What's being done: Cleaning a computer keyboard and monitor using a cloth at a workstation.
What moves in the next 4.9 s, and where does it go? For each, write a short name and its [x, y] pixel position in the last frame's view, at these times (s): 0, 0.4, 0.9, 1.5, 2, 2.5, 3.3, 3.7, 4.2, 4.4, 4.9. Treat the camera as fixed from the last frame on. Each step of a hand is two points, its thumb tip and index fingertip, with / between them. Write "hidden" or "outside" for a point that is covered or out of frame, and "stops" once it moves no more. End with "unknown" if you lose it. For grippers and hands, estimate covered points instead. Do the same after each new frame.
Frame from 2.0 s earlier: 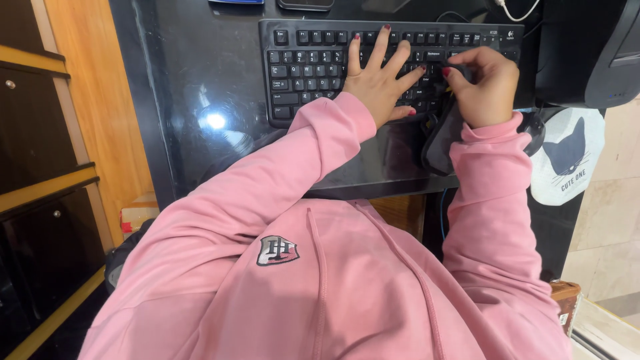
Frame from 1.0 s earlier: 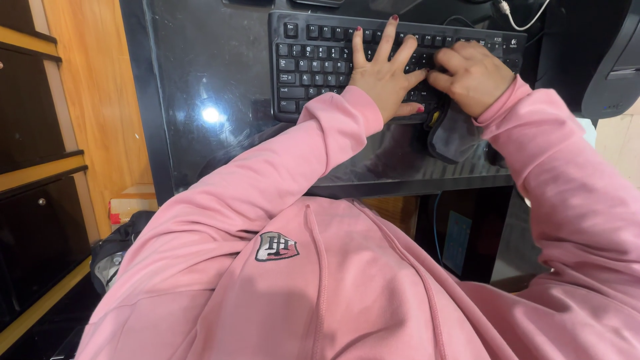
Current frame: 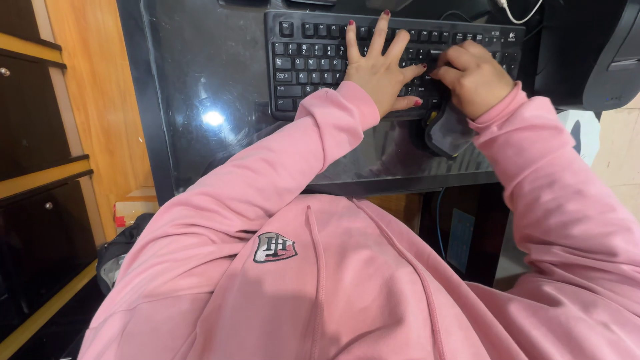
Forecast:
yellow and grey cleaning cloth: [447, 128] [443, 131] [446, 129] [483, 107] [441, 136] [479, 123] [424, 128] [417, 132] [426, 125] [418, 124] [443, 137]
left hand: [415, 104]/[422, 67] [415, 107]/[424, 63] [408, 111]/[417, 66] [405, 107]/[401, 92] [411, 110]/[407, 95] [405, 98]/[405, 74] [408, 100]/[399, 51] [409, 99]/[399, 52] [408, 98]/[400, 50] [409, 99]/[400, 48] [407, 99]/[404, 56]
right hand: [449, 78]/[438, 73] [450, 80]/[439, 66] [472, 70]/[464, 56] [424, 93]/[420, 86] [440, 94]/[433, 83] [426, 98]/[429, 91] [426, 100]/[428, 99] [431, 105]/[435, 105] [446, 94]/[441, 88] [435, 94]/[429, 89] [461, 91]/[459, 86]

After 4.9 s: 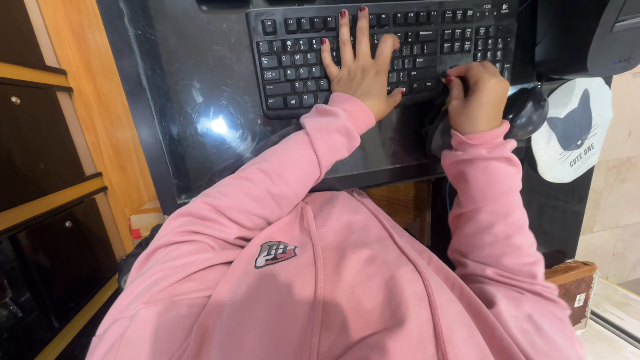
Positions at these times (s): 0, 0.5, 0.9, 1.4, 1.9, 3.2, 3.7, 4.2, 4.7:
yellow and grey cleaning cloth: [439, 128] [428, 119] [425, 117] [424, 116] [413, 120] [421, 115] [425, 113] [458, 123] [475, 123]
left hand: [398, 92]/[391, 48] [404, 93]/[404, 94] [403, 94]/[407, 92] [401, 94]/[406, 93] [399, 95]/[405, 95] [388, 100]/[414, 83] [388, 99]/[412, 83] [398, 92]/[414, 73] [426, 86]/[445, 60]
right hand: [455, 79]/[453, 74] [430, 93]/[434, 86] [440, 78]/[441, 77] [430, 84]/[433, 80] [427, 87]/[429, 85] [431, 76]/[424, 75] [435, 78]/[426, 71] [480, 81]/[484, 75] [511, 109]/[509, 113]

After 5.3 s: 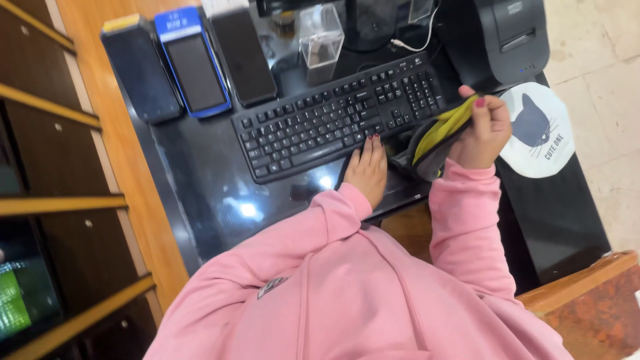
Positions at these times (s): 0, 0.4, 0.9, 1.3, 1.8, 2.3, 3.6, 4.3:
yellow and grey cleaning cloth: [436, 140] [426, 140] [403, 144] [400, 140] [398, 141] [399, 139] [396, 133] [389, 138]
left hand: [378, 172]/[378, 146] [384, 165]/[382, 135] [384, 169]/[370, 131] [386, 167]/[369, 131] [386, 167]/[370, 131] [382, 167]/[368, 131] [383, 168]/[367, 134] [387, 168]/[371, 137]
right hand: [474, 103]/[472, 102] [442, 87]/[437, 80] [362, 117]/[357, 109] [359, 112]/[356, 109] [354, 113]/[354, 108] [358, 111]/[359, 108] [368, 97]/[367, 95] [344, 107]/[343, 105]

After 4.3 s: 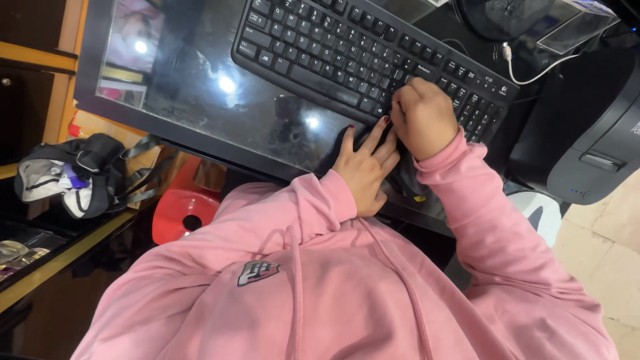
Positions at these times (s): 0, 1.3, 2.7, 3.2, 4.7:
yellow and grey cleaning cloth: [408, 175] [418, 175] [410, 184] [422, 168] [406, 159]
left hand: [379, 196]/[392, 154] [379, 197]/[393, 156] [375, 200]/[392, 156] [378, 198]/[391, 160] [359, 197]/[377, 162]
right hand: [397, 103]/[399, 101] [400, 116]/[398, 108] [397, 114]/[398, 113] [443, 96]/[445, 95] [387, 178]/[387, 178]

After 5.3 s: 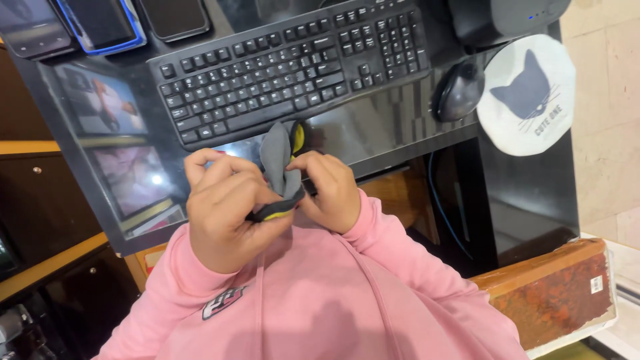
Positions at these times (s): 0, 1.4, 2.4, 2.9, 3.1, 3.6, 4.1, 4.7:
yellow and grey cleaning cloth: [279, 168] [430, 141] [264, 124] [332, 119] [325, 128] [313, 146] [302, 147] [309, 140]
left hand: [286, 202]/[271, 206] [224, 162]/[153, 92] [209, 158]/[141, 93] [200, 156]/[150, 106] [216, 168]/[162, 90] [220, 173]/[167, 92] [219, 173]/[165, 94] [218, 174]/[160, 96]
right hand: [295, 190]/[293, 167] [556, 104]/[517, 100] [241, 101]/[240, 79] [361, 59]/[358, 54] [339, 74]/[338, 68] [295, 82]/[287, 79] [283, 87]/[276, 88] [280, 81]/[281, 79]

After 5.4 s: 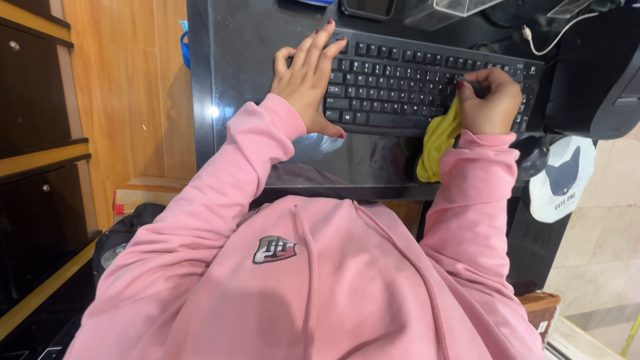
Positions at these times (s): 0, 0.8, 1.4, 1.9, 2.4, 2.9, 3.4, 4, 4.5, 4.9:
left hand: [337, 136]/[339, 41] [422, 142]/[438, 91] [424, 142]/[436, 97] [422, 140]/[434, 98] [421, 140]/[433, 97] [422, 141]/[433, 99] [420, 141]/[433, 99] [418, 142]/[433, 99] stops
right hand: [459, 85]/[465, 80] [468, 91]/[472, 88] [454, 81]/[452, 75] [468, 70]/[468, 68] [459, 67]/[462, 61] [453, 74]/[454, 72] [467, 78]/[470, 70] [456, 94]/[452, 90] [455, 92]/[472, 71] [454, 91]/[472, 72]

